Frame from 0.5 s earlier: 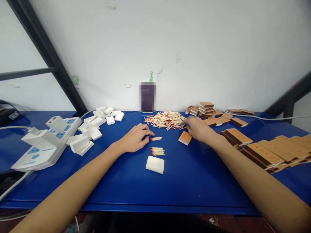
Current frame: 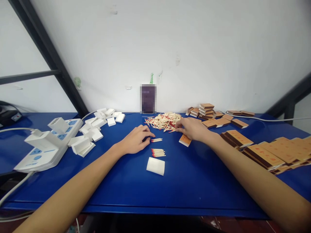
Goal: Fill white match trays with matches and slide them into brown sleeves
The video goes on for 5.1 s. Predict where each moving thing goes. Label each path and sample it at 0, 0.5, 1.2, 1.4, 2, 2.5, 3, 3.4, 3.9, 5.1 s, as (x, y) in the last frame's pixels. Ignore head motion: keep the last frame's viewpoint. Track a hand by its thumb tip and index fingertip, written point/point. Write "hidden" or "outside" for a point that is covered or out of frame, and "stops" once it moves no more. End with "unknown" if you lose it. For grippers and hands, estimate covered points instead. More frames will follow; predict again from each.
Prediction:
left hand: (150, 138)/(156, 137) (147, 139)/(158, 141) (149, 139)/(155, 140) (150, 138)/(155, 138) (150, 140)/(158, 136) (150, 139)/(156, 142) (153, 140)/(160, 133) (153, 140)/(158, 133) (153, 139)/(157, 134) (154, 138)/(155, 133)
right hand: (177, 128)/(177, 130) (167, 133)/(167, 133) (168, 136)/(163, 136) (165, 138)/(161, 138) (166, 137)/(160, 135) (167, 136)/(164, 135) (168, 136)/(167, 137) (168, 137)/(164, 136) (168, 137)/(163, 134) (172, 140)/(172, 140)

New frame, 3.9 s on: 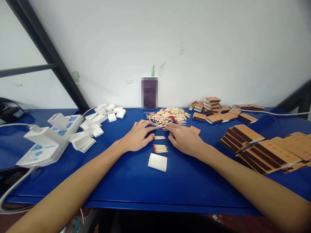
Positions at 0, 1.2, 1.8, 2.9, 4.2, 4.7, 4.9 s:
small bunch of red-tipped matches: hidden (168, 131) (164, 133) (162, 132) stops
right hand: (170, 133)/(165, 129) (174, 136)/(174, 136) (170, 137)/(164, 133) (165, 130)/(165, 129) (166, 132)/(163, 130) stops

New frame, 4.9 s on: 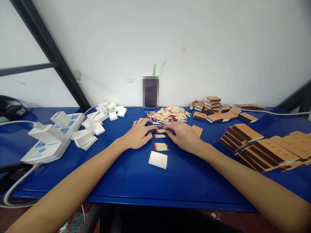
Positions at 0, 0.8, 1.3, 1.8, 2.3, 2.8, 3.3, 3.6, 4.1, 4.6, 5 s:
left hand: (151, 134)/(159, 130) (151, 134)/(158, 136) (150, 131)/(154, 122) (151, 132)/(155, 125) (153, 135)/(160, 137) (151, 132)/(158, 126) (152, 132)/(160, 128) (151, 132)/(158, 131) (152, 132)/(158, 131) (148, 131)/(156, 130) (148, 132)/(155, 130)
right hand: (167, 130)/(163, 130) (166, 130)/(161, 133) (166, 129)/(158, 127) (169, 129)/(162, 130) (169, 129)/(162, 131) (169, 128)/(161, 127) (166, 128)/(161, 130) (165, 129)/(160, 130) (164, 130)/(160, 132) (163, 132)/(157, 135) (163, 130)/(159, 131)

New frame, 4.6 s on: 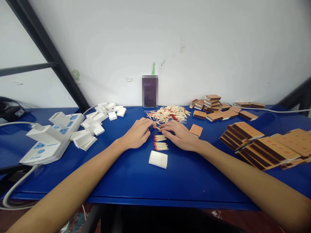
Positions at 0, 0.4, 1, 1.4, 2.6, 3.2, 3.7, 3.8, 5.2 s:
left hand: (148, 130)/(155, 130) (148, 132)/(155, 129) (150, 132)/(157, 124) (149, 132)/(158, 125) (148, 130)/(153, 126) (152, 131)/(156, 123) (154, 132)/(163, 130) (154, 133)/(163, 131) (154, 132)/(159, 127)
right hand: (162, 131)/(157, 134) (163, 130)/(158, 130) (162, 132)/(156, 133) (162, 131)/(157, 131) (165, 130)/(159, 129) (175, 126)/(171, 123) (177, 127)/(170, 121) (176, 126)/(170, 122) (173, 127)/(168, 129)

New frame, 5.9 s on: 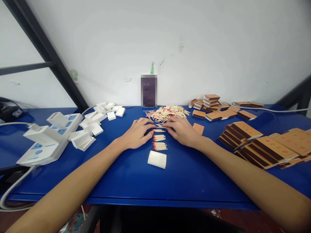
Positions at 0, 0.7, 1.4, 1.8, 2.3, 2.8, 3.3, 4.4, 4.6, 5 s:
red-tipped wooden match: hidden hidden (167, 127) (167, 127) (172, 128) (173, 127) (159, 127) (159, 128) (160, 131) hidden
right hand: (167, 127)/(161, 128) (168, 128)/(164, 129) (172, 126)/(166, 125) (177, 127)/(163, 125) (174, 127)/(167, 128) (176, 126)/(176, 128) (165, 125)/(163, 126) (169, 127)/(163, 126) (170, 129)/(162, 129) (168, 130)/(160, 131)

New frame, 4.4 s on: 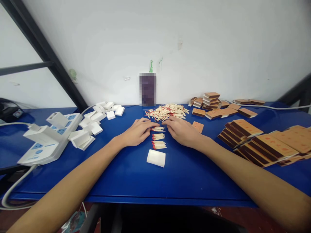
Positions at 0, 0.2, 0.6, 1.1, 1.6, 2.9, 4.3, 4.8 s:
few red-tipped matches: hidden hidden hidden hidden hidden (164, 121) (159, 128) (159, 129)
left hand: (149, 130)/(160, 126) (149, 131)/(160, 129) (149, 132)/(160, 132) (149, 128)/(155, 125) (154, 134)/(160, 130) (155, 131)/(159, 124) (149, 129)/(155, 127) (149, 130)/(156, 128)

